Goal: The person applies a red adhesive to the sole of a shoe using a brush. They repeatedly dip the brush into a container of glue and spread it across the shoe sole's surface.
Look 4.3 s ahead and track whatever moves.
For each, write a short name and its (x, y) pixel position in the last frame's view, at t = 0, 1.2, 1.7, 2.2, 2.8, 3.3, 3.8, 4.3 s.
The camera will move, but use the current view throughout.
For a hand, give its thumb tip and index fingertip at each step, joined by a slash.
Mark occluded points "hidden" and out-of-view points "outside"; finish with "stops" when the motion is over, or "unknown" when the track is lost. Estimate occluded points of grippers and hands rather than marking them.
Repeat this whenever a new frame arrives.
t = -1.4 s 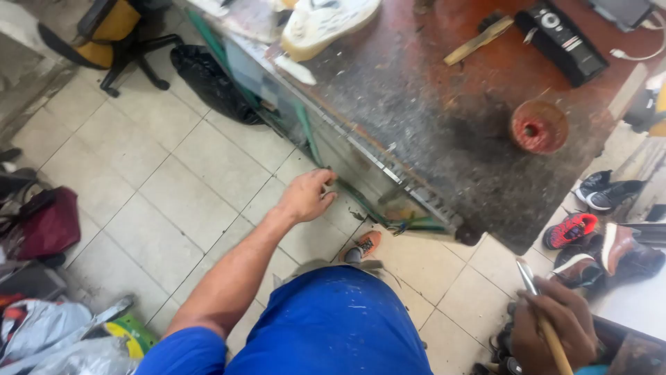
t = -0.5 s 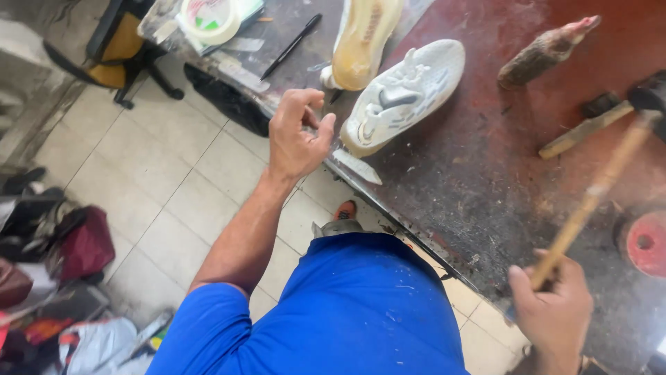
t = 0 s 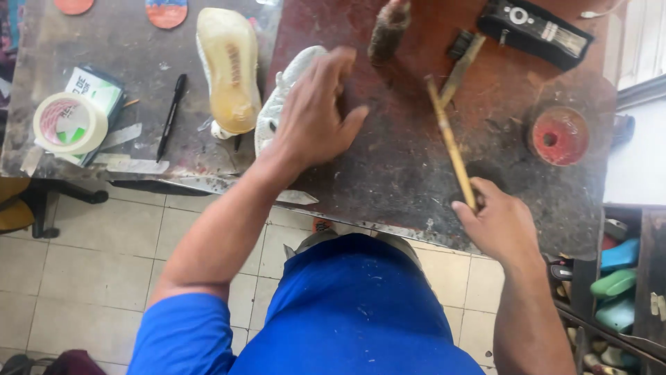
grimy glue bottle with red tip: (388, 31) (604, 141) (596, 136) (600, 138) (606, 135) (612, 146) (617, 136) (516, 63)
left hand: (360, 109)/(351, 65) (435, 209)/(416, 163) (431, 213)/(411, 171) (431, 213)/(411, 172) (429, 212)/(411, 174) (428, 212)/(411, 175) (428, 214)/(413, 180) (360, 123)/(334, 79)
right hand: (459, 203)/(466, 187) (640, 157)/(631, 122) (632, 151)/(611, 117) (633, 158)/(617, 117) (636, 154)/(620, 116) (611, 160)/(620, 131) (586, 148)/(621, 130) (493, 73)/(526, 57)

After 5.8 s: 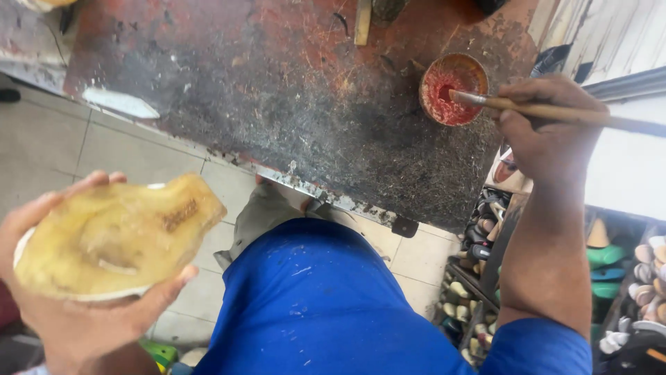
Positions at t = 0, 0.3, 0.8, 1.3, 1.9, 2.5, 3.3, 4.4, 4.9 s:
long wooden-handled brush: (578, 116) (573, 68) (570, 37) (574, 12) (565, 12) outside (498, 60) (435, 257) (443, 266)
white sneaker with yellowish sole: (117, 237) (174, 289) (267, 309) (375, 293) (499, 206) (480, 208) (367, 268) (341, 297) (351, 300)
left hand: (189, 279)/(59, 202) (225, 327)/(118, 282) (303, 337)/(236, 305) (422, 306)/(365, 287) (538, 251)/(508, 183) (542, 240)/(487, 164) (396, 283)/(349, 289) (368, 324)/(318, 327) (382, 326)/(328, 329)
right hand: (504, 99)/(502, 95) (492, 87)/(491, 80) (504, 67)/(506, 65) (508, 54)/(521, 53) (496, 70)/(511, 57) (507, 43)/(533, 37) (516, 71)/(501, 75) (377, 335)/(382, 330) (393, 346)/(398, 339)

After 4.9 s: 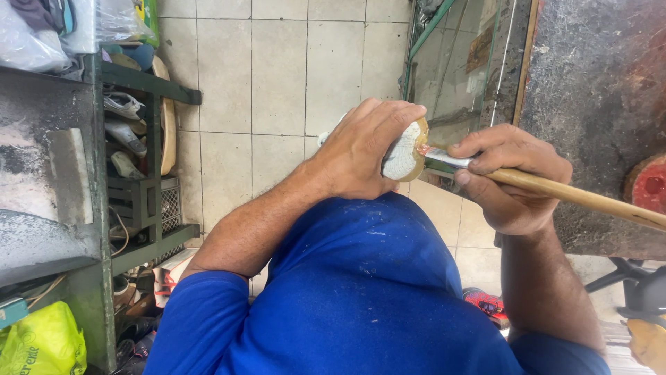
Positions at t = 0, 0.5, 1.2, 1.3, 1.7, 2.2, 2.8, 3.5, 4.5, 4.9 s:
long wooden-handled brush: (562, 192) (563, 176) (553, 163) (552, 171) (551, 174) (551, 174) (553, 186) (551, 153) (534, 162) (517, 151)
white sneaker with yellowish sole: (402, 150) (398, 150) (392, 145) (392, 145) (389, 147) (391, 151) (393, 147) (393, 147) (378, 137) (371, 133)
left hand: (398, 185)/(422, 111) (401, 192)/(415, 112) (402, 175)/(408, 119) (402, 175)/(409, 119) (403, 187)/(406, 118) (392, 187)/(411, 126) (382, 197)/(415, 113) (396, 196)/(405, 107) (377, 160)/(395, 106) (369, 174)/(390, 101)
right hand: (456, 172)/(470, 172) (464, 176)/(482, 166) (460, 155)/(474, 151) (450, 163)/(464, 157) (450, 162)/(467, 158) (448, 160)/(460, 160) (441, 179)/(454, 178) (451, 132)/(472, 128) (434, 142)/(447, 142) (411, 150)/(417, 148)

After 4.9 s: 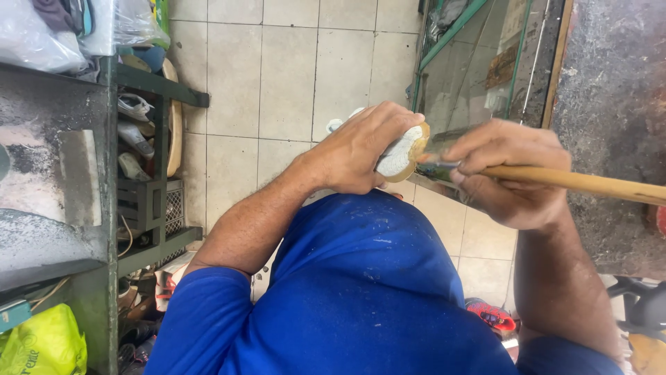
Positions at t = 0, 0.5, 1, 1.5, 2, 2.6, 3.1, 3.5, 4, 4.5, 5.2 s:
long wooden-handled brush: (562, 179) (539, 140) (528, 115) outside outside outside outside outside outside outside outside
white sneaker with yellowish sole: (401, 151) (387, 119) (379, 99) (400, 68) (499, 184) (525, 225) (497, 217) (495, 221) (488, 226) (475, 225) (481, 233)
left hand: (395, 190)/(423, 121) (384, 168)/(403, 81) (374, 151)/(399, 60) (377, 95)/(406, 22) (499, 133)/(523, 136) (530, 181)/(562, 158) (515, 155)/(558, 149) (519, 154)/(548, 157) (515, 159)/(554, 158) (500, 163)/(527, 162) (508, 176)/(541, 160)
right hand: (450, 172)/(457, 171) (431, 153)/(432, 157) (418, 98)/(430, 139) outside/(636, 196) outside outside outside outside (593, 201)/(632, 209) (576, 207)/(614, 211) (622, 170)/(656, 179)

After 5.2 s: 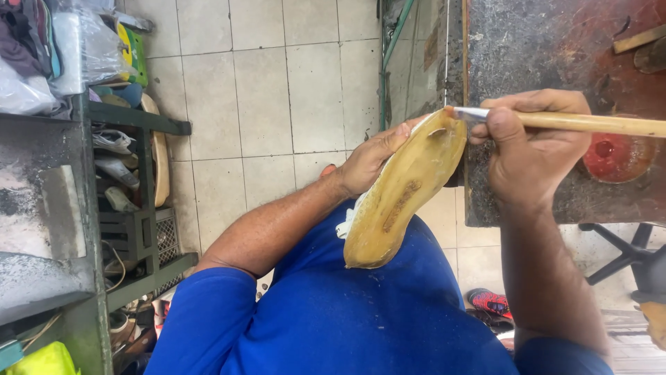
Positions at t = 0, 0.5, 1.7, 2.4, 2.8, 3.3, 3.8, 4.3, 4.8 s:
long wooden-handled brush: (572, 122) (497, 183) (487, 125) (498, 172) (584, 163) outside outside outside (643, 198)
white sneaker with yellowish sole: (403, 190) (391, 182) (386, 183) (385, 179) (386, 178) (435, 167) (458, 167) (453, 165) (452, 168)
left hand: (409, 128)/(447, 113) (385, 113)/(411, 136) (383, 116)/(412, 131) (374, 113)/(397, 136) (375, 123)/(403, 132) (413, 140)/(447, 145) (452, 141)/(482, 146) (448, 133)/(470, 152) (433, 139)/(456, 153)
right hand: (497, 102)/(525, 104) (399, 184)/(395, 192) (414, 132)/(430, 122) (394, 173)/(420, 197) (449, 171)/(452, 181) (662, 151)/outside outside outside (603, 189)/(591, 198)

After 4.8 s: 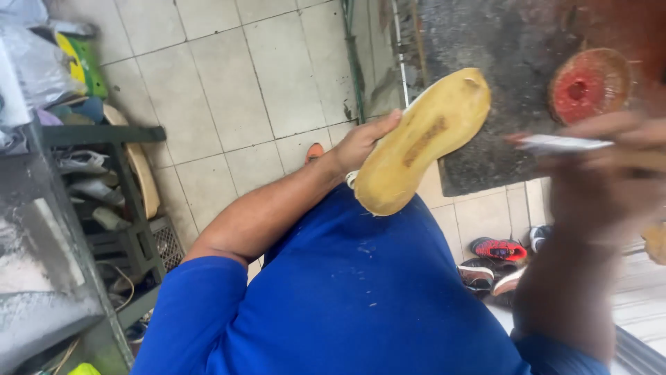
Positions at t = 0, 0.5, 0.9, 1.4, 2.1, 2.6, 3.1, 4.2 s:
long wooden-handled brush: (614, 152) (546, 142) (550, 122) (567, 84) (497, 205) (528, 207) (583, 117) outside
left hand: (397, 114)/(423, 125) (399, 112)/(419, 128) (400, 116)/(421, 124) (400, 121)/(415, 132) (405, 119)/(420, 113) (401, 117)/(421, 125) (401, 117)/(422, 121) (395, 140)/(433, 107)
right hand: (572, 148)/(562, 158) (466, 116)/(477, 116) (454, 112)/(473, 104) (495, 66)/(510, 74) (390, 182)/(416, 184) (431, 152)/(441, 162) (495, 86)/(492, 97) (613, 96)/(636, 86)

